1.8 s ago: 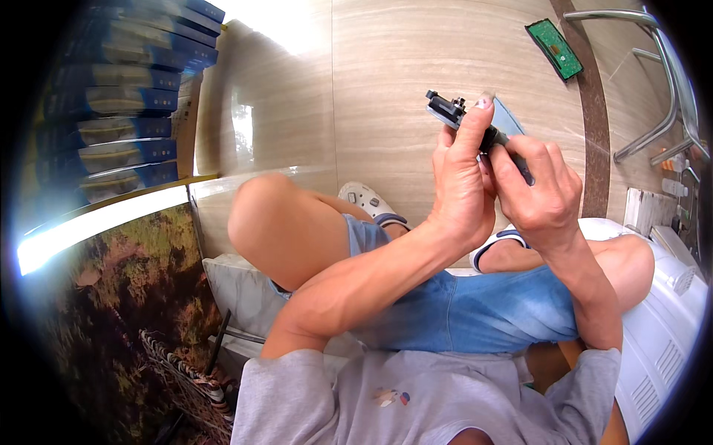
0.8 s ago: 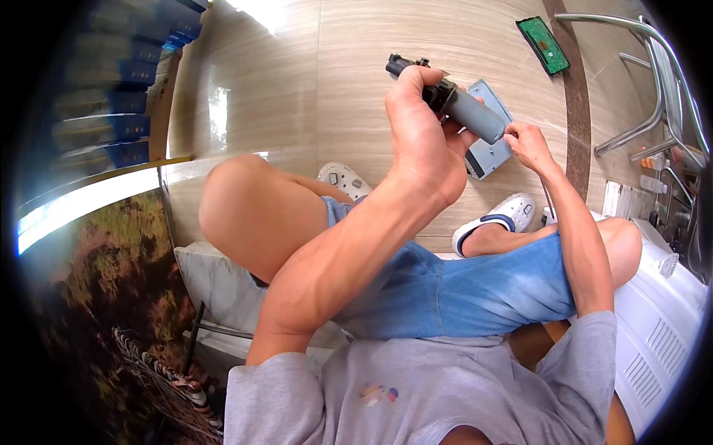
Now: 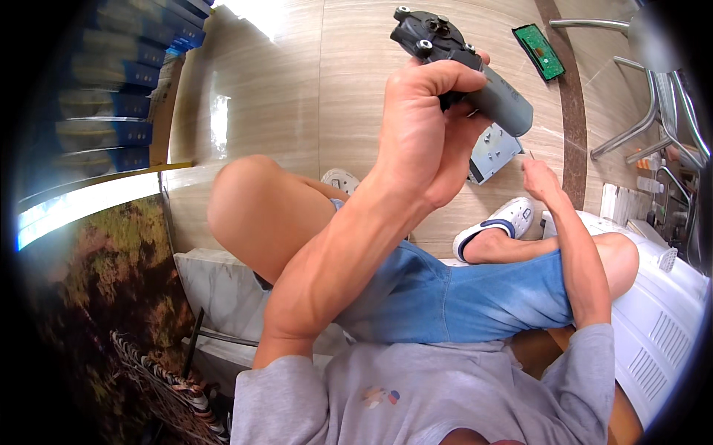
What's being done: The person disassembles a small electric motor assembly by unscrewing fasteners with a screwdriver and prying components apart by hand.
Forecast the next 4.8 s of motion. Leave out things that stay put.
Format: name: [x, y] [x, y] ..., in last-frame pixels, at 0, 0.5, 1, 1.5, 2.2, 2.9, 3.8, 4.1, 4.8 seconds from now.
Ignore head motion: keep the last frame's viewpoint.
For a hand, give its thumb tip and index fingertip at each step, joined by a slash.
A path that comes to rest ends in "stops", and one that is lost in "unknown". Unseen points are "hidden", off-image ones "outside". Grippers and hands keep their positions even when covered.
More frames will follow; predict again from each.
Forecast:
black gearbox with motor armature: [435, 47] [443, 51] [468, 76] [503, 133] [488, 143] [486, 123] [488, 117] [474, 108] [416, 104]
grey metal motor housing: [501, 103] [509, 106] [516, 134] [539, 173] [508, 183] [503, 170] [508, 164] [515, 165] [566, 170]
red-handled screwdriver: [537, 204] [517, 205] [494, 207] stops
left hand: [464, 64]/[479, 63] [447, 36]/[477, 52] [470, 74]/[489, 78] [507, 107]/[496, 94] [518, 110]/[480, 105] [515, 91]/[486, 87] [515, 86]/[488, 83] [501, 71]/[476, 70] [426, 48]/[415, 55]
right hand: [525, 174]/[525, 168] [485, 207]/[484, 201] [556, 170]/[554, 125] [536, 182]/[544, 168] [516, 188]/[530, 186] [500, 183]/[524, 171] [509, 181]/[531, 165] [510, 181]/[534, 166] [558, 172]/[572, 163]

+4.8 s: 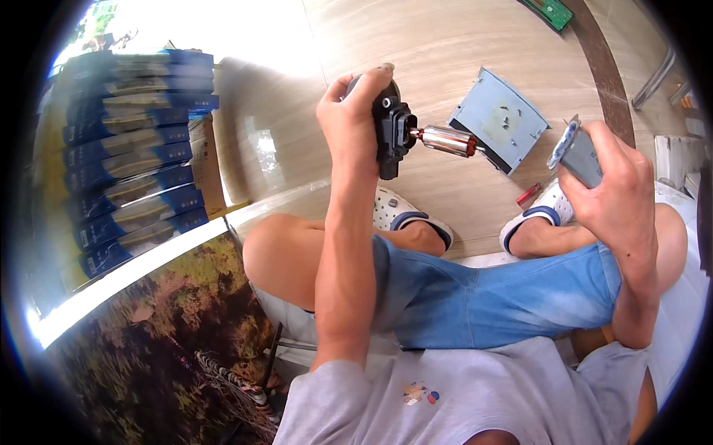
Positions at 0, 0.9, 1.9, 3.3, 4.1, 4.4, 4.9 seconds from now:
black gearbox with motor armature: [396, 126] [410, 132] [389, 145] [514, 207] [496, 150] [517, 167] [515, 165]
grey metal motor housing: [580, 156] [469, 205] hidden hidden hidden hidden hidden
left hand: [380, 66]/[380, 73] [376, 68]/[388, 82] [345, 77]/[373, 94] [490, 225]/[519, 197] [508, 183]/[478, 156] [534, 191]/[494, 168] [530, 192]/[480, 165]
right hand: [572, 160]/[585, 146] [478, 217]/[480, 202] [465, 185]/[467, 172] [546, 191]/[531, 148] [508, 129]/[511, 116] [529, 139]/[555, 147] [532, 126]/[563, 146]

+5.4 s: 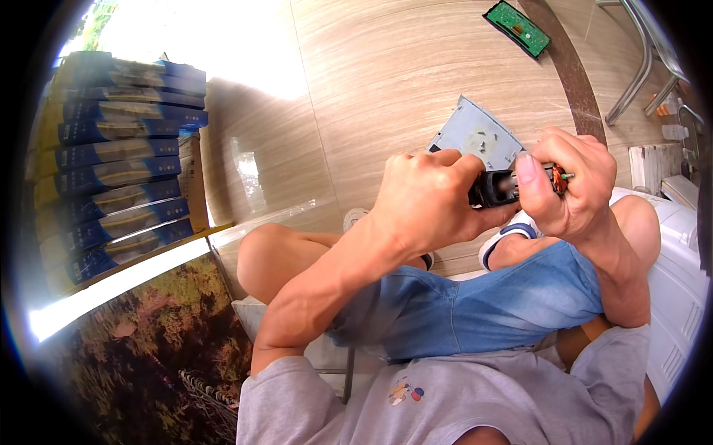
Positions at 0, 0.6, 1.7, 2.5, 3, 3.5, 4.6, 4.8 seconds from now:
black gearbox with motor armature: [494, 188] [501, 198] [500, 187] [501, 192] [500, 191] [496, 190] [505, 200] [503, 212]
left hand: [500, 204]/[467, 183] [514, 217]/[470, 196] [505, 206]/[469, 186] [512, 218]/[475, 194] [506, 215]/[473, 191] [503, 214]/[470, 192] [534, 215]/[498, 200] [528, 186]/[507, 185]
right hand: [518, 159]/[544, 172] [519, 159]/[543, 170] [520, 161]/[517, 134] [534, 178]/[527, 135] [533, 184]/[522, 135] [532, 188]/[518, 132] [523, 164]/[514, 124] [526, 148]/[521, 118]

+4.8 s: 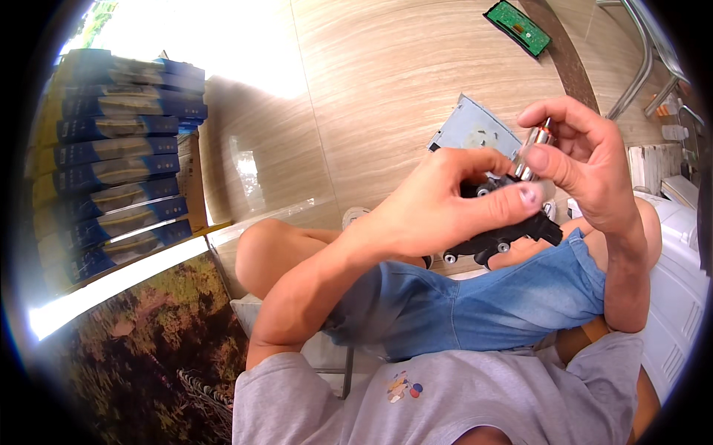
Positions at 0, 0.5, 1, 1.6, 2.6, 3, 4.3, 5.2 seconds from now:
black gearbox with motor armature: [507, 211] [492, 140] [484, 143] [474, 150] [467, 147] [464, 144] stops
left hand: [532, 185]/[511, 184] [452, 96]/[460, 85] [445, 100]/[458, 96] [439, 105]/[455, 104] [442, 102]/[455, 107] [441, 98]/[451, 100] [434, 100]/[450, 106] [430, 97]/[451, 109]
right hand: [531, 147]/[525, 117] [564, 120]/[560, 96] [554, 129]/[549, 110] [543, 141]/[529, 144] [528, 169]/[524, 144] [530, 173]/[524, 147] [526, 176]/[519, 151] [521, 180]/[516, 148]

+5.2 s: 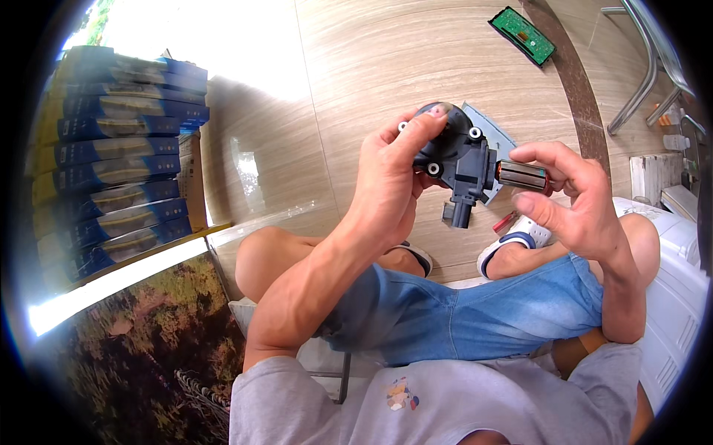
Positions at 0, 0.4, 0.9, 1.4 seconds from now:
right hand: [520, 195]/[516, 161] [570, 154]/[511, 149] [633, 108]/[528, 102] [521, 195]/[513, 146]

